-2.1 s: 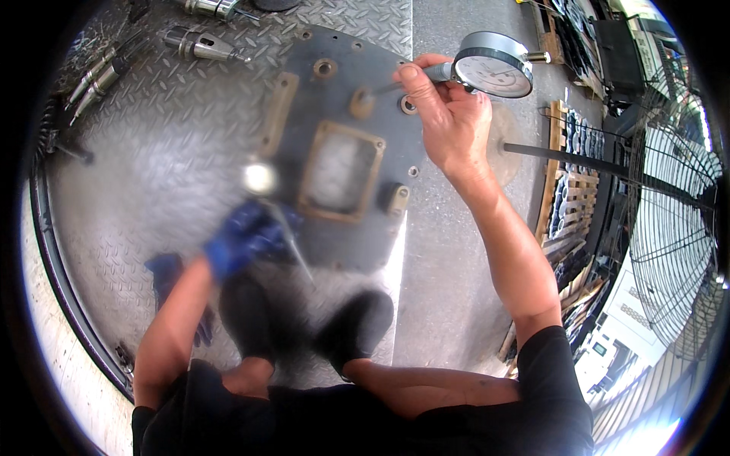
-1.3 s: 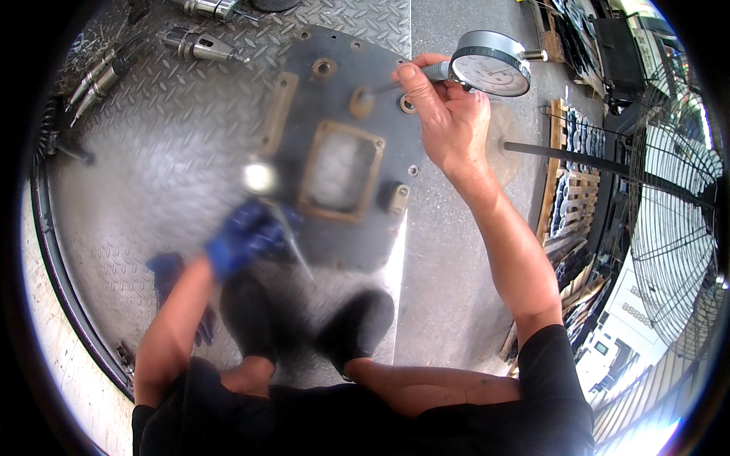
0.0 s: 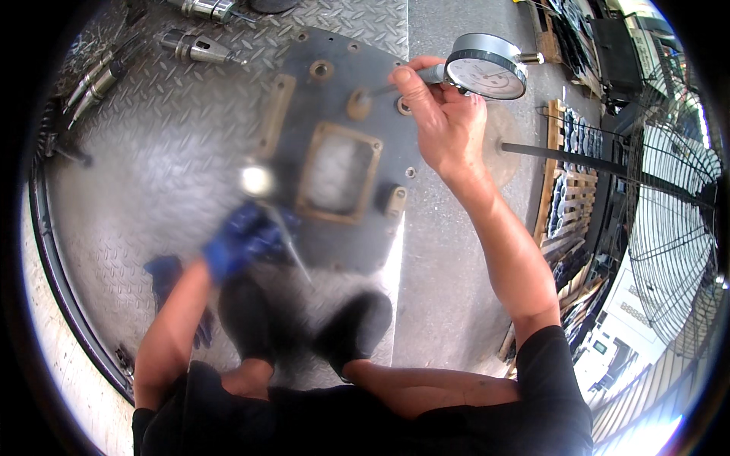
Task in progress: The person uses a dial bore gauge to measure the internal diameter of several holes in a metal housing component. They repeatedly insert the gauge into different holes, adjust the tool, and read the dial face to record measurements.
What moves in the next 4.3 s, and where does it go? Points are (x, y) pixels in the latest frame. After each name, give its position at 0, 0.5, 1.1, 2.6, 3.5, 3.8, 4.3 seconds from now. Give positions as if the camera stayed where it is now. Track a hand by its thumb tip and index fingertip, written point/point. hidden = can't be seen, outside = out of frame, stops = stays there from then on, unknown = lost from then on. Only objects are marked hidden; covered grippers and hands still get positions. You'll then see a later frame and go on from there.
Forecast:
left hand: (278, 231)/(285, 217) (278, 232)/(285, 218) (278, 231)/(287, 218) (272, 227)/(283, 218) (270, 216)/(287, 215) (276, 225)/(288, 216) (277, 230)/(285, 216)

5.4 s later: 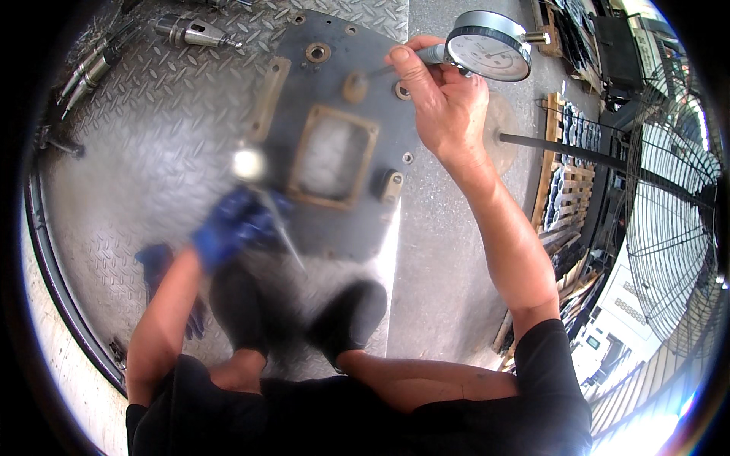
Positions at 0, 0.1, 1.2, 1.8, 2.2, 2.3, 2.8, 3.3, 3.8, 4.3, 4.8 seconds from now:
large silver dial bore gauge with grey handle: (435, 54) (435, 53) (435, 54) (435, 56) (469, 64) (485, 65) (498, 87) (488, 104) (494, 111) (485, 111) (363, 175)
right hand: (393, 52)/(399, 52) (392, 53)/(399, 53) (395, 53)/(400, 51) (395, 54)/(401, 52) (421, 55)/(426, 48) (436, 54)/(441, 47) (479, 71)/(458, 62) (532, 90)/(483, 79) (545, 94)/(495, 86) (530, 90)/(480, 92) (350, 190)/(366, 191)

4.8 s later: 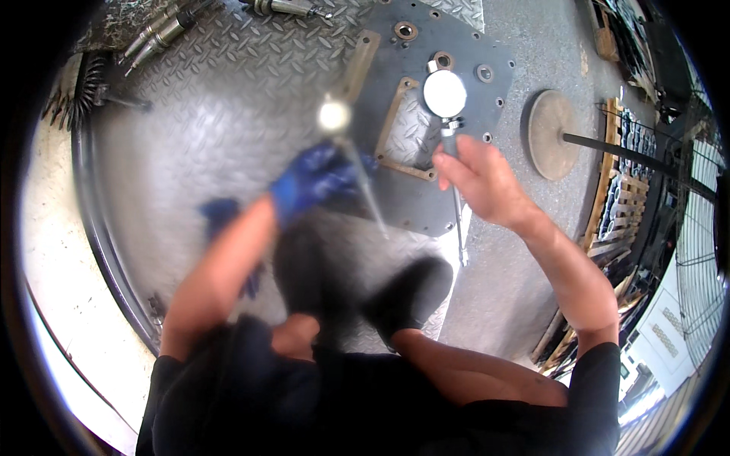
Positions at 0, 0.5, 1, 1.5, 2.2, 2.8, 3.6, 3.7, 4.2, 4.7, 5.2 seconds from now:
large silver dial bore gauge with grey handle: (449, 145) (395, 151) (399, 147) (398, 150) stops
small dial bore gauge with dark handle and yellowed face: (352, 158) (342, 157) (338, 152) (406, 185) (534, 76) (496, 80) (505, 52) (504, 52) (500, 60) (502, 47) (501, 59)
left hand: (350, 167)/(360, 158) (338, 178)/(355, 154) (334, 173)/(350, 145) (384, 205)/(396, 167) (373, 189)/(382, 175) stops
right hand: (436, 158)/(449, 163) (395, 163)/(412, 157) (403, 160)/(422, 158) (404, 206)/(416, 201) (499, 56)/(500, 59) (468, 67)/(475, 65) (476, 46)/(477, 50) (475, 46)/(477, 51) (471, 51)/(475, 55) (475, 43)/(477, 48) (473, 51)/(476, 55)

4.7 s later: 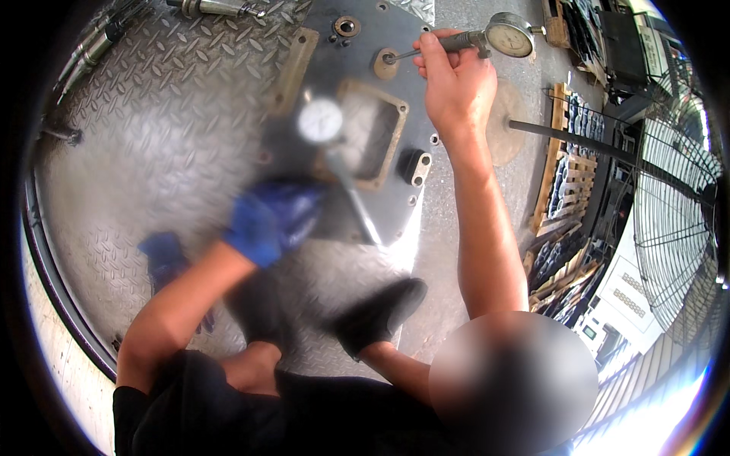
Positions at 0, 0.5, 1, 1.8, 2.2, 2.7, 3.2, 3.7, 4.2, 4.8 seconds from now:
small dial bore gauge with dark handle and yellowed face: (456, 42) (455, 56) (456, 47) (452, 54) (460, 53) (442, 54) (455, 52) (450, 52) stops

